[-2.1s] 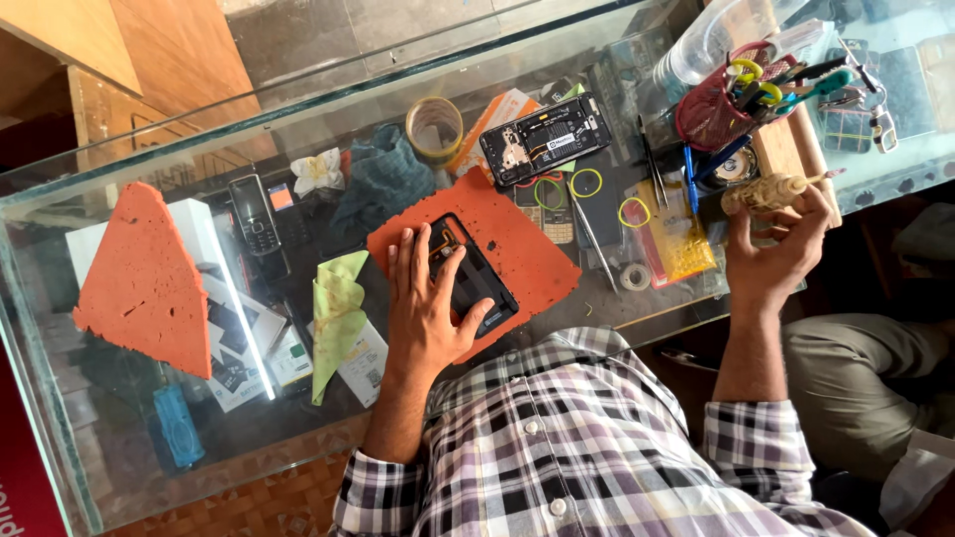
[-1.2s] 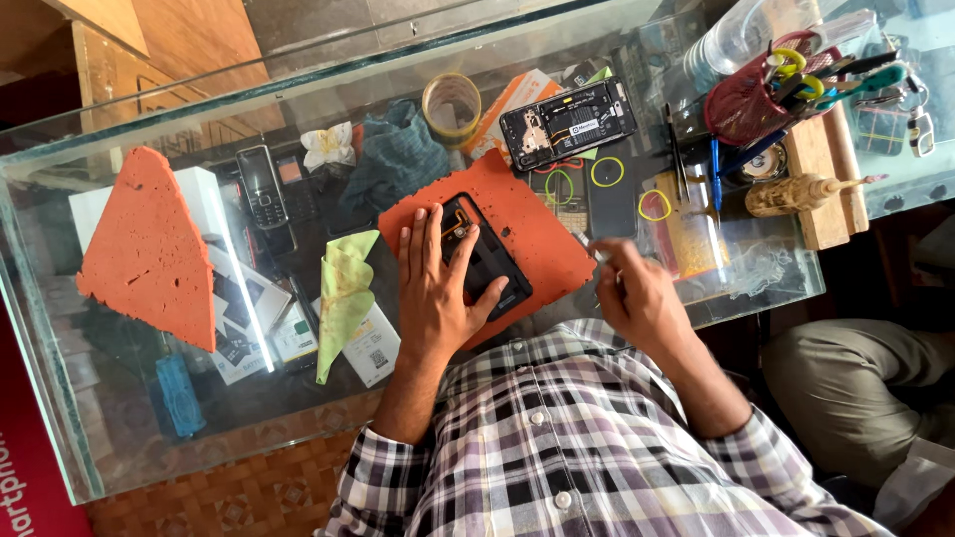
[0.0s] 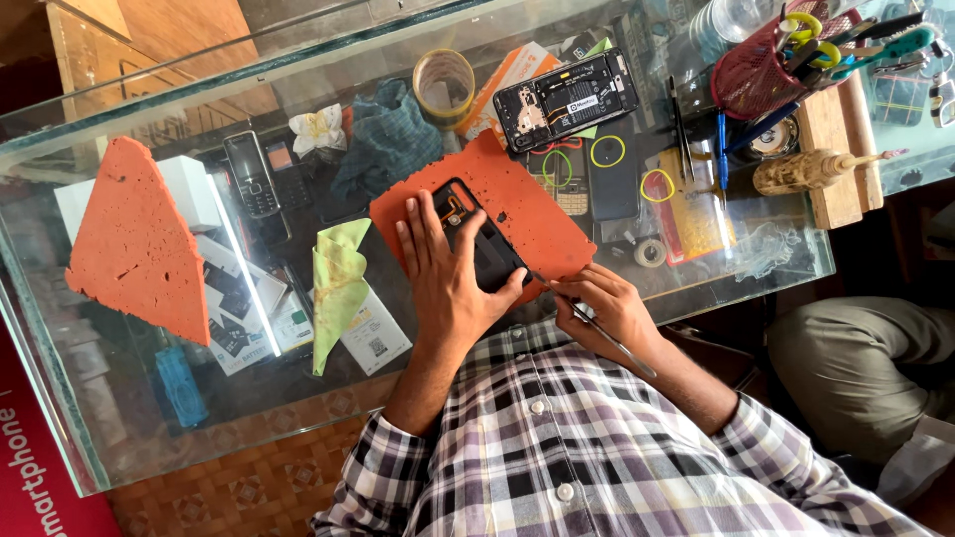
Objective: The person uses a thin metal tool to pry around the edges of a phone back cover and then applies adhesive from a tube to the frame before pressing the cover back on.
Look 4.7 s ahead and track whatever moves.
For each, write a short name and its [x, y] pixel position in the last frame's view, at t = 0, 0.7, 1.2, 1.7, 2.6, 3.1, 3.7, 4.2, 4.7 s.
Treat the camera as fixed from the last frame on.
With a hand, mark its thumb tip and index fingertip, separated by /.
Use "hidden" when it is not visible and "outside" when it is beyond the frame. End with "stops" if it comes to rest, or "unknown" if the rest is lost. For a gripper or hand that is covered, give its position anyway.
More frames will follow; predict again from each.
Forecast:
thin metal pry tool: [597, 328] [580, 321] [578, 320] [578, 317] [574, 313] [571, 317] [572, 309] [562, 301] [561, 299]
left hand: [522, 266]/[476, 208] [521, 268]/[455, 198] [522, 268]/[442, 195] [522, 269]/[443, 196] [514, 266]/[446, 194] [511, 263]/[455, 196] [507, 255]/[454, 198] [502, 252]/[459, 199] [501, 247]/[459, 199]
right hand: [563, 299]/[554, 282] [554, 293]/[549, 279] [556, 299]/[553, 290] [556, 297]/[552, 285] [549, 287]/[549, 278] [543, 282]/[550, 281] [540, 275]/[543, 270] [532, 273]/[534, 264] [528, 266]/[529, 257]

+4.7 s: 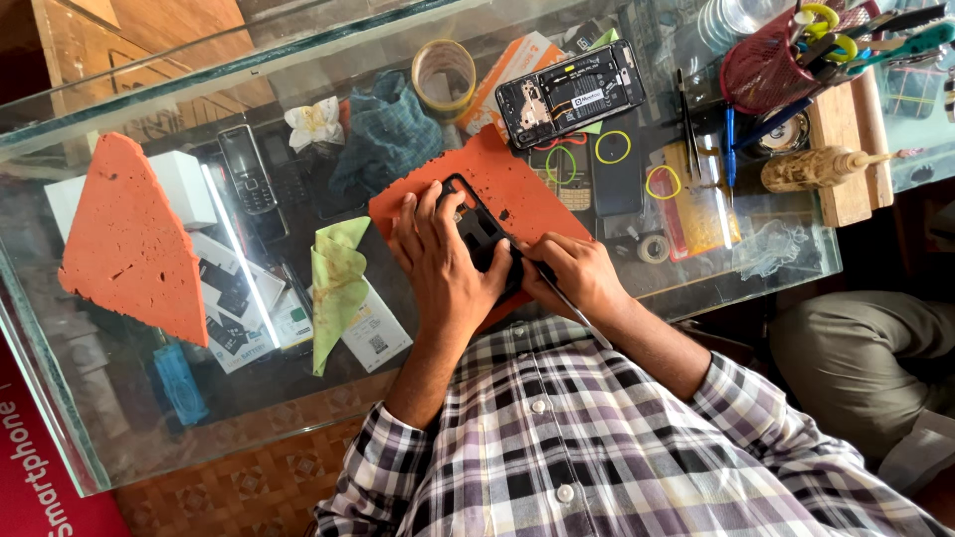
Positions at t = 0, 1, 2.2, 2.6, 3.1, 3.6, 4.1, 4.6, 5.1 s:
thin metal pry tool: [561, 295] [550, 285] [543, 276] [544, 275] [541, 276] [538, 274] [536, 269] [543, 273] [542, 276]
right hand: [527, 261]/[529, 252] [520, 258]/[523, 248] [514, 252]/[517, 242] [511, 244]/[515, 237] [507, 242]/[511, 235] [504, 249]/[506, 234] [504, 247]/[508, 231] [512, 248]/[516, 239] [514, 252]/[515, 238]

